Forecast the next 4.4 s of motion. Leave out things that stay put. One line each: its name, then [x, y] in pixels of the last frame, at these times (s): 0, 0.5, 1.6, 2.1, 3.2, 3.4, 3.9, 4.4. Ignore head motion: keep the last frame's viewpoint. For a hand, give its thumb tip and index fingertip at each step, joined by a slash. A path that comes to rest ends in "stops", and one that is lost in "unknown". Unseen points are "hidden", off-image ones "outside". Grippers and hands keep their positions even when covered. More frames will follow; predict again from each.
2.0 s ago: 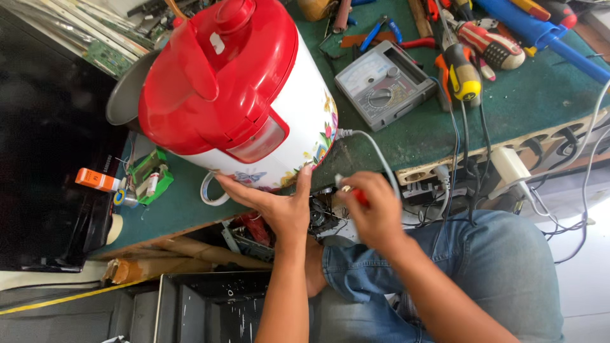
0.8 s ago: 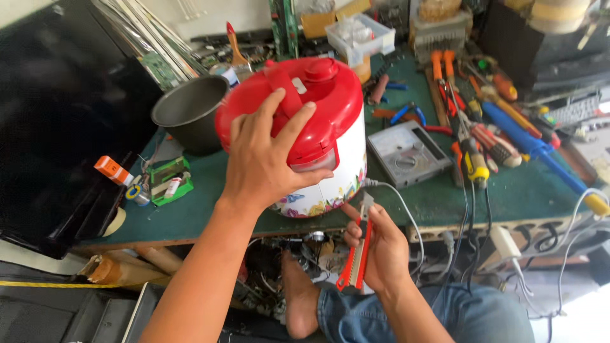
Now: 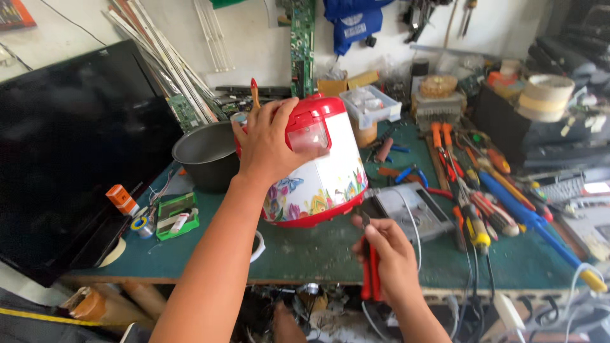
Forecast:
red utility knife: [370, 262] [366, 216] [354, 221] stops
right hand: [370, 232]/[369, 238] [351, 216]/[352, 204] [337, 218]/[337, 208] stops

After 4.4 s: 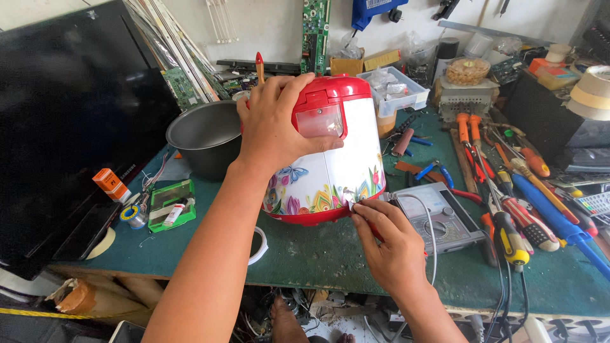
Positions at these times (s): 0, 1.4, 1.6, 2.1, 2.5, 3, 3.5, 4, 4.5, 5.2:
red and white floral rice cooker: [322, 152] [323, 153] [324, 152] [321, 155] [318, 153] [318, 155] [318, 155] [320, 155] [320, 158] [340, 180]
red utility knife: [376, 231] [394, 263] [374, 262] [368, 263] [385, 256] [368, 245] [368, 257] [365, 256] [369, 272] [406, 280]
left hand: [340, 147]/[312, 82] [341, 149]/[313, 84] [341, 149]/[314, 83] [341, 154]/[313, 84] [339, 154]/[310, 85] [340, 154]/[311, 85] [341, 157]/[313, 86] [342, 157]/[314, 88] [344, 170]/[319, 95] [370, 261]/[300, 189]
right hand: [358, 224]/[357, 212] [369, 261]/[377, 263] [344, 260]/[355, 210] [338, 262]/[345, 215] [352, 254]/[372, 205] [338, 251]/[352, 191] [341, 260]/[348, 210] [336, 262]/[348, 207] [339, 276]/[346, 220] [380, 261]/[393, 243]

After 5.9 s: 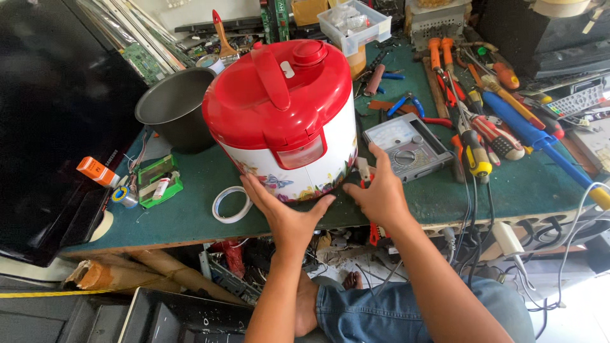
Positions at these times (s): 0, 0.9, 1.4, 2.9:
red utility knife: [371, 198] [374, 202] [384, 219] [366, 327]
right hand: [345, 194]/[373, 149] [354, 195]/[375, 151] [348, 227]/[369, 183] outside/[345, 342]

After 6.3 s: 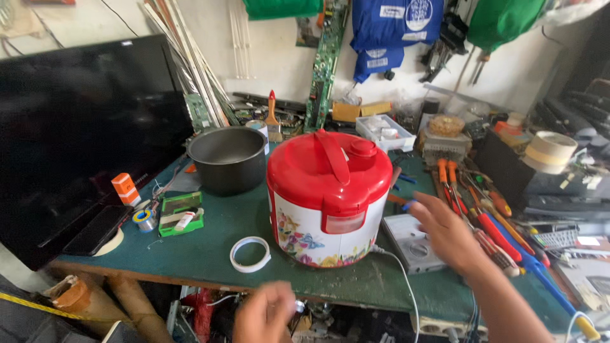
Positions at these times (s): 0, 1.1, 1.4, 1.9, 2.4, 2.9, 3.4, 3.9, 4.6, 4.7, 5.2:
round red steam vent cap: [361, 150] [361, 150] [361, 150] [357, 181] [357, 180] [363, 185] [358, 183] [358, 182] hidden hidden hidden
left hand: [286, 288]/[286, 277] [255, 241]/[256, 230] [251, 276]/[260, 256] [238, 261]/[249, 248] [245, 257]/[250, 247] stops
right hand: [419, 211]/[416, 201] [419, 196]/[413, 182] [363, 191]/[349, 172] [358, 190]/[346, 176] [358, 194]/[348, 177] [347, 191]/[362, 186] [362, 195]/[344, 178] [360, 197]/[343, 180] [338, 190]/[367, 195] [338, 191]/[365, 189] [343, 190]/[366, 195]

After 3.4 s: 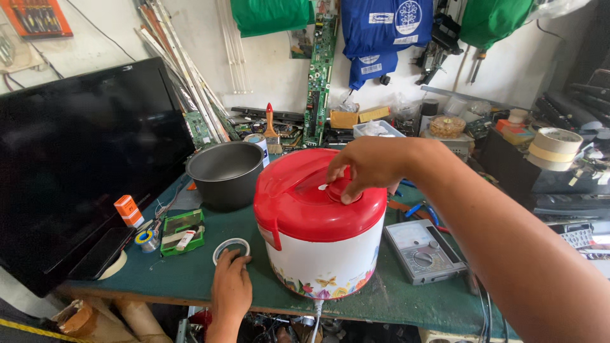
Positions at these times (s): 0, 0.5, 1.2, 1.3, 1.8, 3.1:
round red steam vent cap: [343, 191] [330, 193] hidden hidden hidden hidden
right hand: [343, 203]/[328, 187] [343, 205]/[328, 188] [323, 199]/[352, 202] [323, 200]/[350, 197] [327, 199]/[350, 203] [325, 198]/[355, 200]

